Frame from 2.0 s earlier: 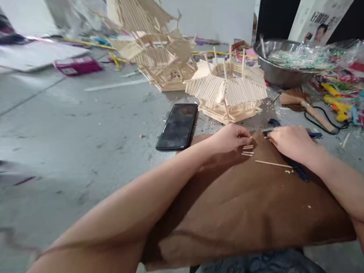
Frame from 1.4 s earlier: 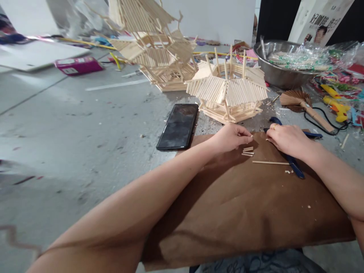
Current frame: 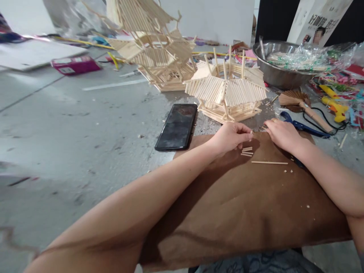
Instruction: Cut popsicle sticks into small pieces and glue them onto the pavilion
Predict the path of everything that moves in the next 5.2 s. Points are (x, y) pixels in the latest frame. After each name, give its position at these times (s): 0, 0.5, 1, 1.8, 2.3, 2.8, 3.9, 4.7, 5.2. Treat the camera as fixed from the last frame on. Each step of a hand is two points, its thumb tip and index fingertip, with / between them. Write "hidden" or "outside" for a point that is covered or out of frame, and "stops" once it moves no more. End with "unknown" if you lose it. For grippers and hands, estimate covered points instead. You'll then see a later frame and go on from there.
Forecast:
short wooden stick piece: (266, 127) (265, 130) (258, 136) (256, 137) (256, 137) (255, 131) (257, 130) stops
left hand: (253, 137)/(252, 138) (253, 135)/(253, 137) (256, 135)/(255, 138) (259, 138)/(257, 143) (259, 138)/(256, 143) (261, 132)/(255, 134) (261, 134)/(258, 139) (263, 134)/(262, 138) (263, 133)/(258, 139)
right hand: (268, 129)/(265, 127) (268, 129)/(267, 131) (253, 135)/(254, 131) (254, 132)/(254, 131) (254, 133)/(257, 131) (250, 140)/(252, 140) (257, 136)/(256, 121) (260, 139)/(250, 115) (258, 134)/(252, 122)

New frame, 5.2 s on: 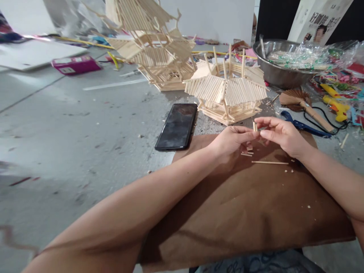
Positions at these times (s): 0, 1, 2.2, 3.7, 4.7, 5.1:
blue ratchet cutter: (291, 123) (291, 123) (290, 128) (282, 122) (267, 134) (267, 134)
short wooden stick piece: (254, 127) (258, 136) (251, 126) (251, 128) (250, 135) (251, 136)
short wooden stick piece: (257, 128) (259, 135) (253, 126) (253, 129) (253, 135) (253, 135)
left hand: (264, 133)/(258, 139) (265, 143)/(263, 147) (255, 131)/(254, 138) (255, 135)/(254, 142) (255, 141)/(253, 148) (254, 142)/(253, 147)
right hand: (258, 134)/(252, 122) (256, 133)/(260, 136) (282, 139)/(293, 134) (286, 129)/(279, 120) (270, 140)/(270, 132) (270, 141)/(272, 134)

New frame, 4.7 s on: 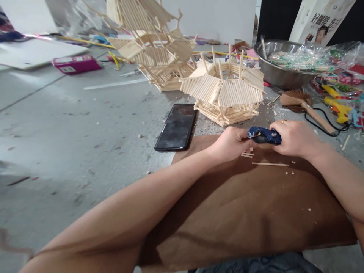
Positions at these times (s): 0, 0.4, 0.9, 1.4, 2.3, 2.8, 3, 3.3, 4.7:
blue ratchet cutter: (267, 136) (268, 136) (266, 136) (267, 134) (319, 102) (316, 105) (316, 105) hidden (270, 139)
short wooden stick piece: (251, 136) (251, 137) (250, 137) (259, 141) (264, 146) (264, 138) (263, 137) (261, 135) (253, 136)
short wooden stick piece: (254, 136) (253, 136) (253, 136) (261, 140) (266, 147) (266, 139) (265, 138) (264, 136) (255, 136)
left hand: (256, 142)/(254, 149) (255, 143)/(253, 149) (256, 144)/(255, 148) (261, 146)/(261, 152) (267, 154)/(267, 158) (267, 147)/(266, 152) (268, 146)/(265, 151) (268, 144)/(263, 152) (254, 140)/(253, 148)
right hand: (271, 141)/(271, 133) (271, 142)/(273, 135) (265, 143)/(271, 138) (272, 144)/(267, 134) (305, 107)/(284, 104) (290, 116)/(277, 89) (291, 120)/(277, 90) unknown

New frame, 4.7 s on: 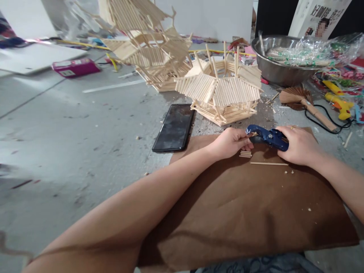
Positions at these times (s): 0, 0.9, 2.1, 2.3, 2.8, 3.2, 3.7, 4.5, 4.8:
right hand: (280, 147)/(274, 133) (279, 148)/(273, 135) (280, 149)/(272, 135) (280, 149)/(272, 135) (279, 149)/(272, 135) (280, 149)/(272, 135) (280, 149)/(275, 137) (280, 148)/(280, 143) (280, 148)/(280, 143)

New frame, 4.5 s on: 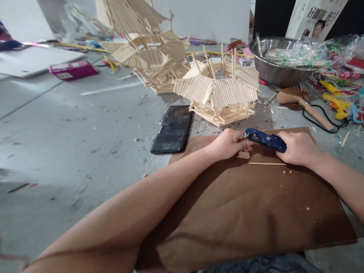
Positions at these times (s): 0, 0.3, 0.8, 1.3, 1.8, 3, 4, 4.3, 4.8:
short wooden stick piece: hidden hidden hidden hidden (251, 136) hidden (254, 134) (252, 136) (274, 161)
left hand: (253, 142)/(251, 149) (254, 142)/(252, 148) (253, 141)/(251, 148) (253, 141)/(252, 147) (252, 145)/(251, 146) (252, 148)/(253, 144) (253, 141)/(251, 147) (250, 141)/(251, 147) (244, 142)/(246, 150)
right hand: (278, 148)/(278, 143) (278, 148)/(278, 143) (278, 148)/(277, 143) (277, 147)/(276, 140) (278, 150)/(272, 136) (277, 150)/(273, 139) (280, 146)/(276, 133) (278, 147)/(275, 135) (277, 148)/(274, 136)

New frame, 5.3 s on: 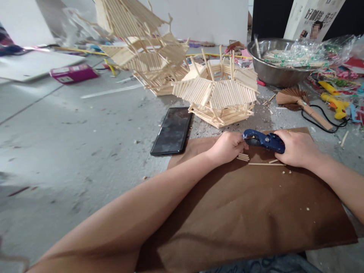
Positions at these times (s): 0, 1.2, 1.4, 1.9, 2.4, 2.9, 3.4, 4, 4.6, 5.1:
blue ratchet cutter: (266, 141) (266, 141) (266, 141) (276, 129) (277, 128) stops
short wooden stick piece: (274, 161) (274, 161) (274, 161) (274, 161) (274, 161) (274, 161) (273, 162) (272, 161) (250, 152) (246, 152)
short wooden stick piece: (250, 138) hidden hidden (251, 137) (248, 131) (246, 144) (245, 152) stops
left hand: (241, 144)/(246, 151) (243, 144)/(246, 151) (245, 144)/(246, 152) (251, 140)/(249, 148) (251, 137)/(250, 143) (244, 148)/(239, 152) (241, 150)/(242, 155) (240, 152)/(244, 156) (237, 149)/(245, 151) (236, 152)/(241, 152)
right hand: (277, 150)/(273, 137) (277, 150)/(275, 141) (277, 150)/(277, 143) (280, 141)/(280, 129) (280, 139)/(281, 123) (276, 145)/(274, 142) (275, 159)/(276, 162) (273, 160)/(275, 164) (254, 151)/(255, 154) (253, 151)/(249, 153)

